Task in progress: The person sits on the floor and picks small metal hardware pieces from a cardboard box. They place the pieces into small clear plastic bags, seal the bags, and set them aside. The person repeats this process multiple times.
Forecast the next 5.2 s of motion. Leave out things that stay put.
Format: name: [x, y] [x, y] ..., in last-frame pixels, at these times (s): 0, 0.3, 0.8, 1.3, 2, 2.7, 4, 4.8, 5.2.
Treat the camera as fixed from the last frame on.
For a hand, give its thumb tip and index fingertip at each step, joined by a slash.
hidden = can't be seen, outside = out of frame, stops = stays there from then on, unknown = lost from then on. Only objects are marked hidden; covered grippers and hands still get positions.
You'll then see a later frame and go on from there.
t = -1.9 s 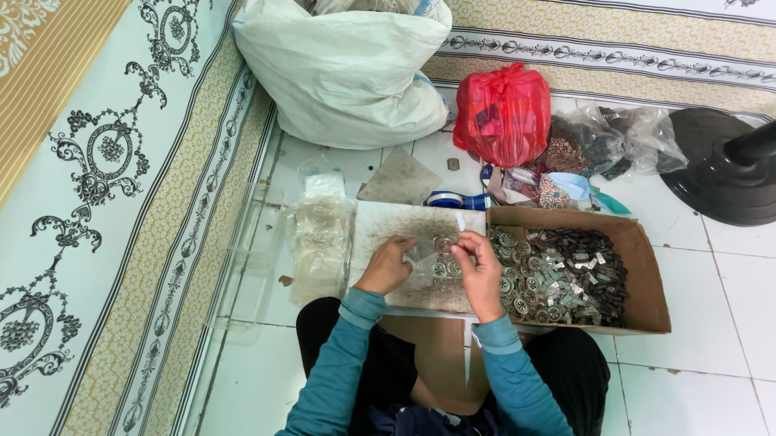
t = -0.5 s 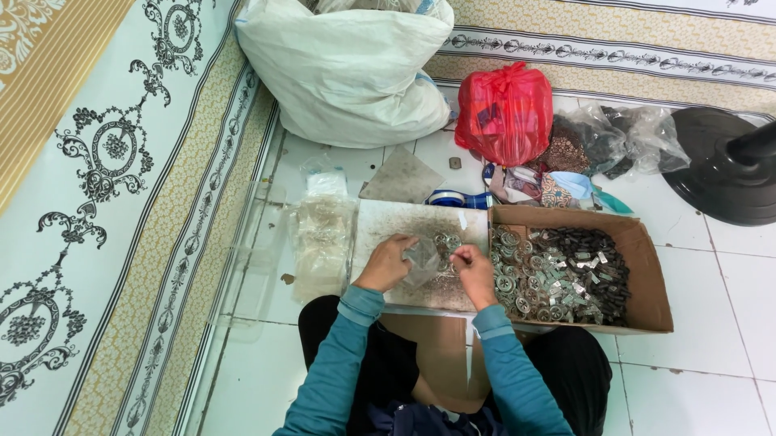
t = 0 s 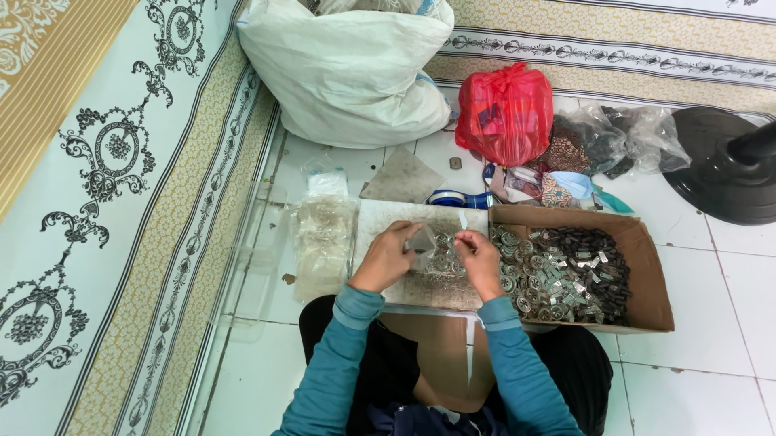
right hand: [453, 244]/[454, 236] [455, 272]/[464, 261] [455, 244]/[459, 237] [443, 245]/[441, 237] [441, 272]/[436, 260] [444, 270]/[441, 258] [459, 258]/[463, 253] [455, 247]/[454, 232] [459, 245]/[460, 239]

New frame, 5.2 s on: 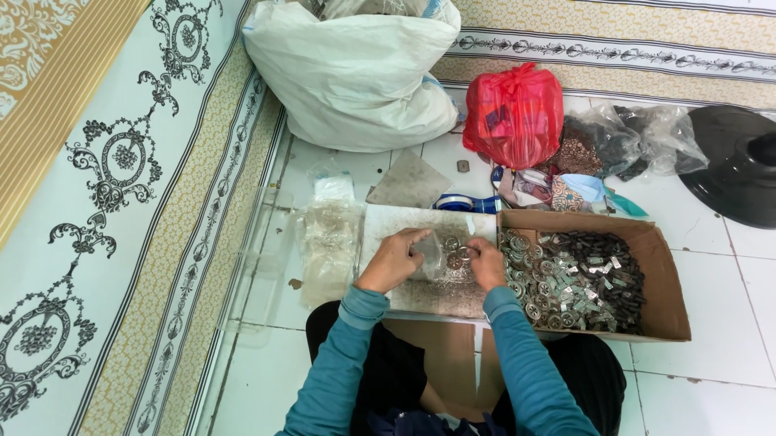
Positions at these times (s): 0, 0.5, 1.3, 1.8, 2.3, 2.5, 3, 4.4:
round metal buckle: [466, 251] [425, 242] hidden hidden hidden hidden hidden hidden
round metal buckle: [452, 245] [453, 245] [454, 245] [428, 242] hidden hidden hidden hidden
left hand: [422, 253]/[428, 227] [421, 248]/[428, 224] [417, 249]/[425, 222] [424, 251]/[431, 224] [430, 250]/[437, 217] [425, 253]/[432, 223] [430, 256]/[436, 223] [392, 220]/[390, 200]
right hand: [466, 249]/[468, 244] [440, 243]/[438, 234] [453, 245]/[457, 238] [439, 240]/[442, 231] [449, 264]/[457, 252] [450, 264]/[455, 259] [446, 270]/[456, 258] [423, 252]/[429, 252]

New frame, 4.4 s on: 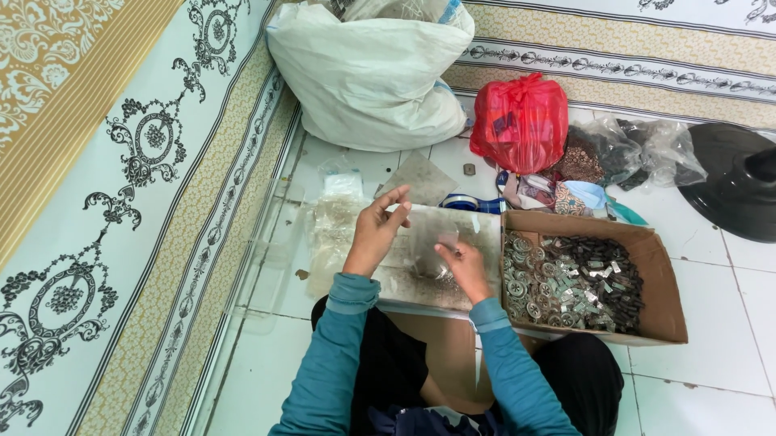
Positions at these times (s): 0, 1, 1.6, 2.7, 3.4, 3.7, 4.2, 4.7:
small clear plastic bag: [434, 248] [430, 239] [432, 294] [434, 273] [432, 267] stops
left hand: [409, 205]/[407, 187] [377, 232]/[379, 216] [448, 265]/[446, 239] [417, 299]/[426, 285] [418, 272]/[411, 273] [426, 281]/[425, 254] [423, 308]/[437, 281] [427, 303]/[434, 284]
right hand: [434, 243]/[439, 243] [442, 236]/[438, 237] [445, 315]/[438, 300] [450, 294]/[444, 286] [451, 289]/[446, 275] [449, 291]/[446, 277] [436, 297]/[439, 276] [437, 303]/[438, 276]

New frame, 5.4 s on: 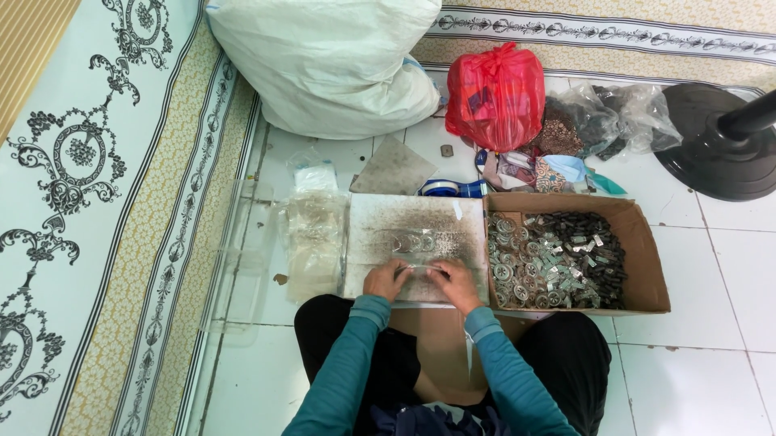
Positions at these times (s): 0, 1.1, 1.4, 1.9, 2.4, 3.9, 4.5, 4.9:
left hand: [414, 271]/[406, 267] [406, 262]/[408, 256] [411, 272]/[414, 268] [414, 282]/[415, 280] [404, 277]/[399, 277] [400, 263]/[407, 258] stops
right hand: [426, 272]/[428, 268] [435, 265]/[427, 259] [434, 267]/[430, 260] [428, 282]/[429, 279] [431, 276]/[432, 276] [434, 258]/[441, 263] [456, 219]/[457, 218] [479, 176]/[473, 177]

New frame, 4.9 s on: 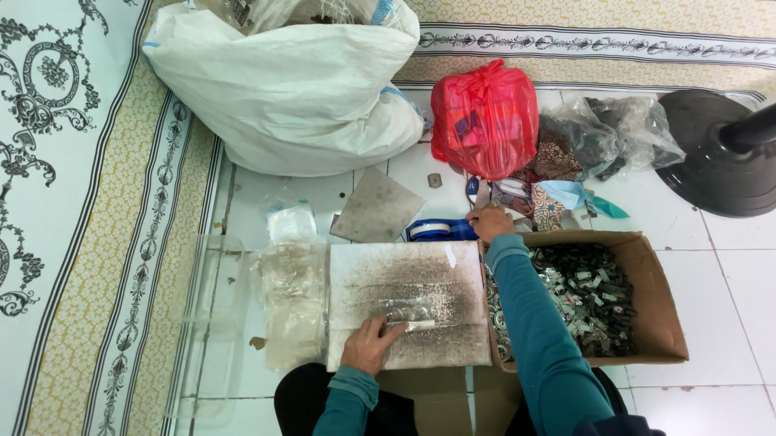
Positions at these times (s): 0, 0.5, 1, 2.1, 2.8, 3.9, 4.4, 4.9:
small clear plastic bag: [410, 319] [407, 315] [408, 316] [406, 318] [408, 316] [399, 325] [400, 321] [385, 328]
left hand: [386, 328]/[403, 321] [378, 331]/[401, 320] [378, 331]/[402, 320] [377, 332]/[401, 320] [386, 328]/[401, 325] [388, 335]/[391, 339] [396, 342]/[397, 331] [376, 333]/[375, 329]
right hand: [472, 218]/[466, 218] [468, 219]/[465, 222] [478, 219]/[471, 207] [496, 214]/[494, 201] [420, 300]/[402, 268] [407, 321]/[373, 285] [408, 315]/[407, 277] [389, 343]/[386, 332]

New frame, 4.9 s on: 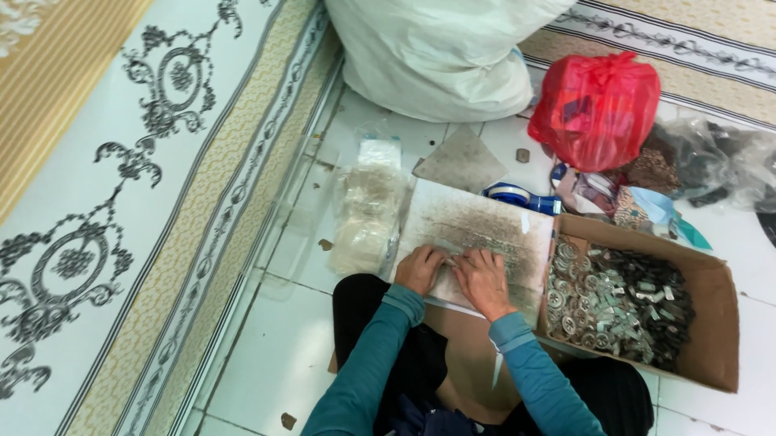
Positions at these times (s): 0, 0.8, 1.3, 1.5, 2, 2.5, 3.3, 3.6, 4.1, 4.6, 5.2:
small clear plastic bag: [449, 260] [278, 267] [281, 293] [289, 312] [294, 325] [296, 332] [296, 332] [296, 332] hidden hidden hidden
clear plastic container: [279, 257] [289, 262] [311, 280] [314, 287] [325, 298] [319, 298] [288, 303] stops
grey square cloth: [462, 161] [462, 161] [462, 161] [462, 161] [462, 161] [462, 161] [462, 161] [462, 161] [481, 163] [479, 167] [515, 251]
left hand: [443, 260]/[442, 257] [270, 283]/[243, 282] [283, 317]/[262, 309] [287, 328]/[266, 322] [296, 340]/[273, 333] [292, 335]/[258, 325] [512, 269]/[528, 260] [518, 242]/[529, 235] [463, 172]/[460, 162] [454, 170]/[455, 171] [529, 236]/[512, 218]
right hand: [454, 270]/[454, 259] [279, 267]/[284, 265] [283, 296]/[286, 291] [294, 317]/[295, 311] [303, 336]/[294, 325] [308, 314]/[300, 295] [543, 274]/[538, 262] [553, 267]/[549, 256] [528, 240]/[520, 232] [522, 239]/[516, 231] [533, 226]/[518, 219]

